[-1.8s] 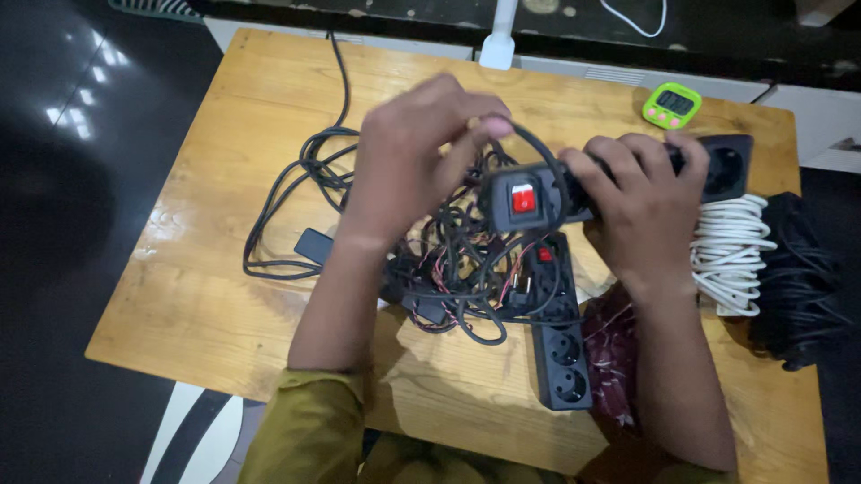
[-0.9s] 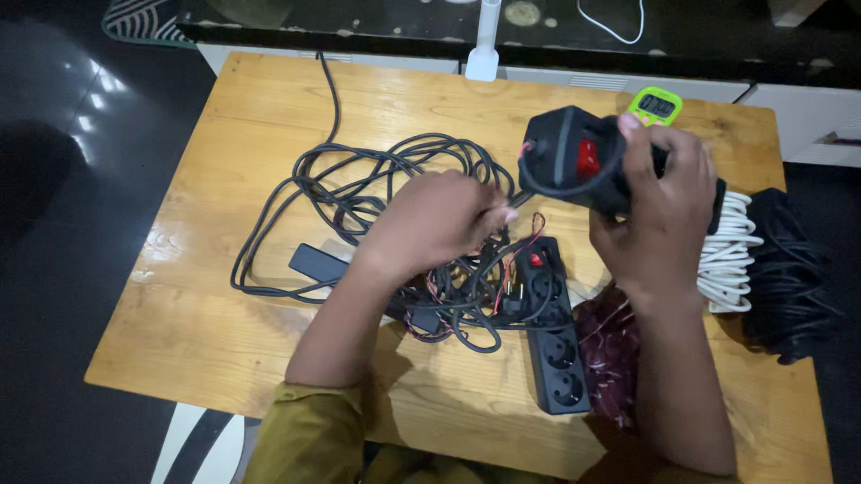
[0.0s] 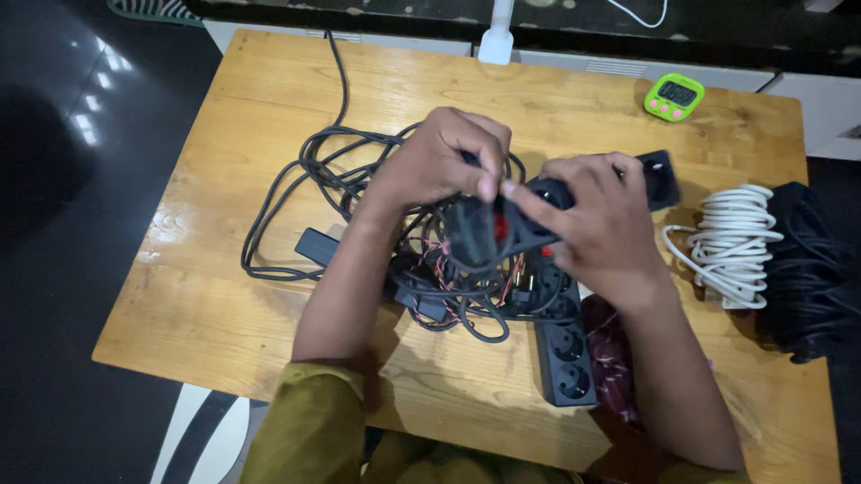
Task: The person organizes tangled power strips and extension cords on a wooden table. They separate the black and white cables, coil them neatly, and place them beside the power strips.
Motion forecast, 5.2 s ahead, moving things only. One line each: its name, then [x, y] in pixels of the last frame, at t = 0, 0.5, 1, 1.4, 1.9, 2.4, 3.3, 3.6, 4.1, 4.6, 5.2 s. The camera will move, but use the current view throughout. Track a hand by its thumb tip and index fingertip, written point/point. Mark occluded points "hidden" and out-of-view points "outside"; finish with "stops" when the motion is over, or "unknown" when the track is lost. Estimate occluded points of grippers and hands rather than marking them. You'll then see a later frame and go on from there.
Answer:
black power strip with red switch: [565, 206] [678, 133] [634, 167] [715, 121] [617, 179] [674, 149] [573, 198] [582, 194] [571, 199] [581, 199] [640, 150]
tangled black cord: [410, 229] [414, 220] [417, 214] [417, 231] [426, 226] [422, 208] [415, 233] [413, 234] [412, 239] [415, 239] [411, 220]
left hand: [499, 203]/[490, 190] [571, 194]/[561, 223] [492, 235]/[511, 213] [475, 160]/[500, 151] [449, 84]/[424, 20] [537, 234]/[525, 207] [503, 133]/[502, 133] [476, 140]/[479, 134] [497, 193]/[504, 181] [482, 169]/[485, 165] [557, 193]/[548, 210]
right hand: [556, 230]/[507, 189] [664, 179]/[724, 93] [623, 194]/[606, 117] [710, 173]/[755, 89] [612, 207]/[627, 123] [659, 172]/[653, 104] [558, 225]/[527, 173] [566, 219]/[542, 164] [551, 227]/[520, 170] [565, 221]/[531, 168] [623, 179]/[681, 105]

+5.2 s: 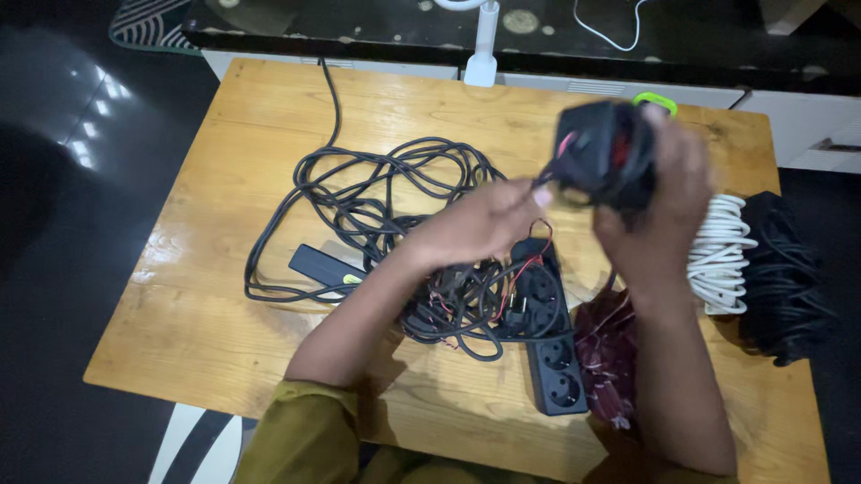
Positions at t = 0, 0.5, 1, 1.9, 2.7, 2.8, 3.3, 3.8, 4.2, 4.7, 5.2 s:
black power strip with red switch: [619, 159] [735, 121] [834, 124] [841, 152] [679, 146] [661, 154] [602, 194] [564, 211] [645, 145] [622, 185] [572, 206]
tangled black cord: [404, 231] [411, 232] [420, 234] [419, 234] [414, 229] [409, 224] [413, 246] [416, 245] [410, 229] [416, 231] [413, 246]
left hand: [544, 201]/[536, 218] [507, 241]/[516, 214] [464, 188]/[472, 140] [398, 110]/[399, 109] [566, 294]/[548, 260] [555, 305]/[540, 284] [518, 222]/[515, 197] [512, 162]/[511, 165] [567, 189]/[570, 217] [506, 233]/[500, 211] [494, 206]/[496, 189]
right hand: [605, 187]/[653, 117] [697, 172]/[800, 89] [782, 176]/[791, 165] [782, 169]/[818, 136] [664, 179]/[731, 104] [659, 173]/[687, 101] [566, 203]/[520, 176] [540, 230]/[534, 178] [616, 174]/[693, 110] [605, 198]/[562, 140] [558, 234]/[521, 180]

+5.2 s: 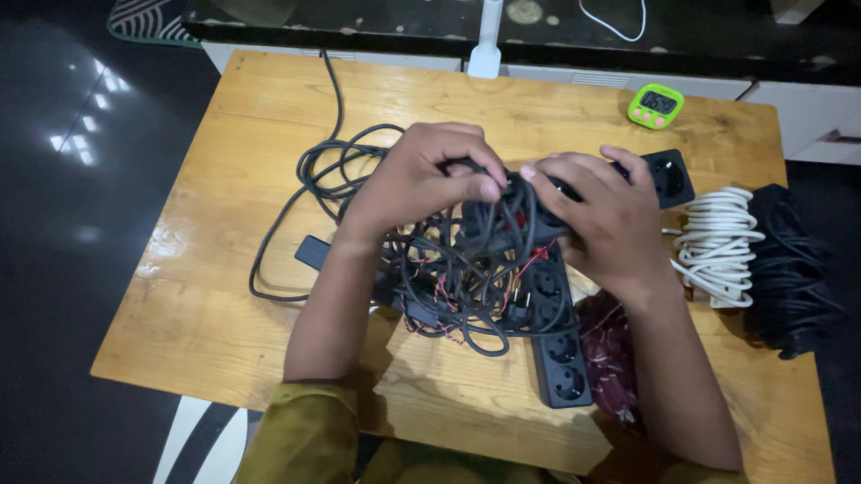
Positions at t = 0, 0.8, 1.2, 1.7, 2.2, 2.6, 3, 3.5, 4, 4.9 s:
black power strip with red switch: [576, 199] [557, 218] [637, 158] [619, 185] [550, 232] [533, 226] [679, 169] [792, 148] [775, 150] [845, 176]
tangled black cord: [414, 239] [421, 245] [419, 228] [409, 226] [410, 266] [413, 266] [413, 251] [419, 248] [423, 239] [422, 236]
left hand: [496, 199]/[499, 182] [496, 200]/[488, 177] [551, 186]/[546, 191] [491, 238]/[489, 236] [502, 222]/[551, 204] [504, 173]/[530, 143] [503, 240]/[523, 218] [455, 251]/[454, 245] [568, 219]/[579, 196] [457, 203]/[409, 131]
right hand: [561, 227]/[524, 172] [547, 247]/[512, 178] [604, 190]/[672, 106] [601, 201]/[567, 127] [543, 259]/[513, 214] [523, 256]/[547, 171] [596, 196]/[666, 143] [744, 158]/outside [666, 189]/[768, 164] [809, 167]/[834, 148]

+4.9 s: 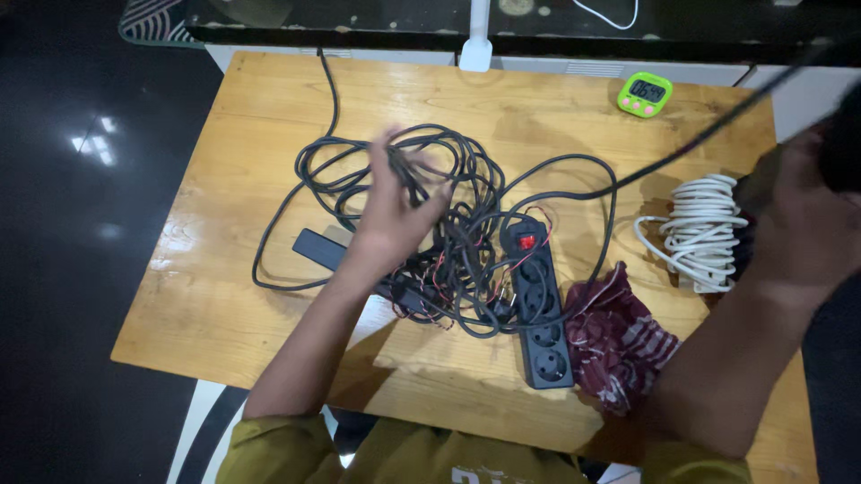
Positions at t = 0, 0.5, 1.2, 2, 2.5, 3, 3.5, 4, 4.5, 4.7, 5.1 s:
black power strip with red switch: [834, 155] [761, 109] [643, 166] [605, 174] [549, 207] [537, 214] [589, 166] [779, 108] [550, 202] [556, 204] [602, 193]
tangled black cord: [417, 226] [411, 229] [415, 225] [409, 221] [411, 246] [410, 244] [406, 231] [406, 239] [420, 259] [420, 241] [421, 237]
left hand: [449, 192]/[401, 125] [572, 228]/[569, 245] [389, 208]/[315, 164] [514, 263]/[505, 255] [503, 173]/[485, 153] [509, 148]/[494, 161] [491, 229]/[470, 241] [436, 324]/[439, 302] [511, 138]/[496, 140] outside [439, 92]/[456, 107]
right hand: [798, 147]/[823, 127] [664, 159]/[766, 114] [594, 210]/[647, 129] [585, 201]/[580, 109] [535, 234]/[514, 176] [527, 230]/[533, 185] [567, 183]/[629, 125] [749, 151]/[837, 89] [531, 230]/[502, 163] [536, 231]/[510, 166] [559, 199]/[608, 141]

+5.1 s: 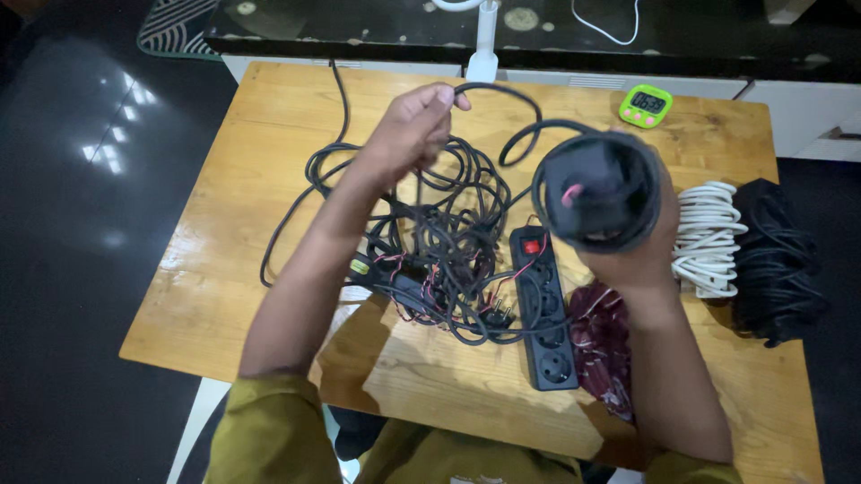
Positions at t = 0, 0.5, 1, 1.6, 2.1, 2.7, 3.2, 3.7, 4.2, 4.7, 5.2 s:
black power strip with red switch: [603, 195] [823, 162] [812, 159] [793, 154] [574, 213] [561, 200] [524, 217] [514, 196] [544, 204] [520, 228] [566, 199]
tangled black cord: [424, 235] [419, 236] [405, 234] [407, 241] [391, 231] [394, 223] [401, 246] [404, 241] [393, 225] [400, 247] [408, 239]
left hand: [446, 95]/[462, 110] [382, 239]/[381, 235] [261, 159]/[258, 143] [378, 210]/[376, 197] [536, 253]/[549, 159] [487, 275]/[482, 273] [513, 190]/[505, 177] [482, 180]/[484, 208] [489, 304]/[475, 295] [506, 224]/[460, 179] [493, 195]/[477, 219]
right hand: [560, 200]/[609, 144] [795, 176]/[813, 157] [809, 223]/[824, 209] [727, 185]/[789, 143] [544, 243]/[567, 170] [543, 235]/[526, 152] [513, 253]/[509, 199] [520, 225]/[539, 150] [532, 229]/[519, 151] [525, 258]/[507, 191] [520, 231]/[596, 139]

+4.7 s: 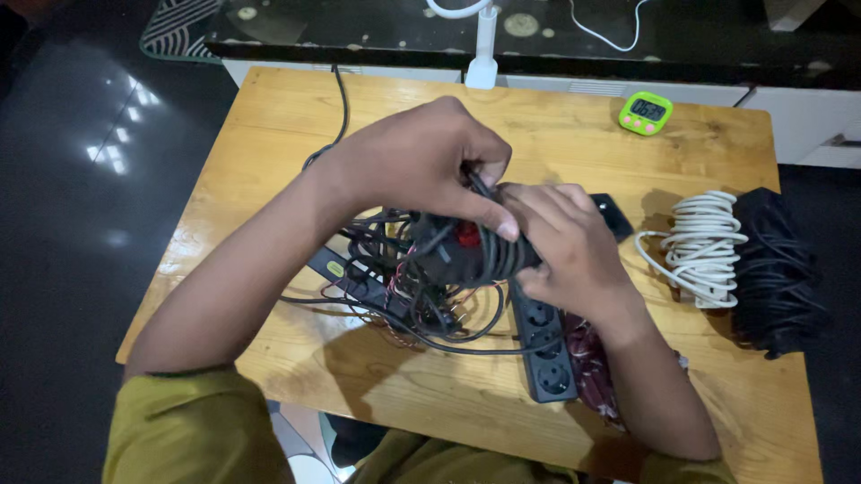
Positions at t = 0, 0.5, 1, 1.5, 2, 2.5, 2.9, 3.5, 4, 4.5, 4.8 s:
black power strip with red switch: [522, 235] [568, 207] [676, 181] [725, 156] [762, 156] [807, 144] [609, 186] [601, 155] [548, 221] [507, 236] [554, 201]
left hand: [507, 233]/[461, 187] [495, 202]/[479, 226] [464, 252]/[426, 232] [379, 193]/[432, 208] [418, 212]/[439, 222] [371, 215]/[379, 234] [333, 232]/[323, 180] [507, 285]/[493, 268] [451, 206]/[483, 178] [495, 166]/[486, 156] [504, 243]/[494, 233]
right hand: [527, 266]/[508, 199] [521, 238]/[597, 147] [584, 208]/[652, 158] [638, 191]/[755, 152] [706, 183]/[828, 158] [745, 163]/[828, 146] [586, 196]/[657, 141] [566, 192]/[637, 115] [528, 249]/[495, 182] [506, 260]/[507, 185] [520, 236]/[561, 167]

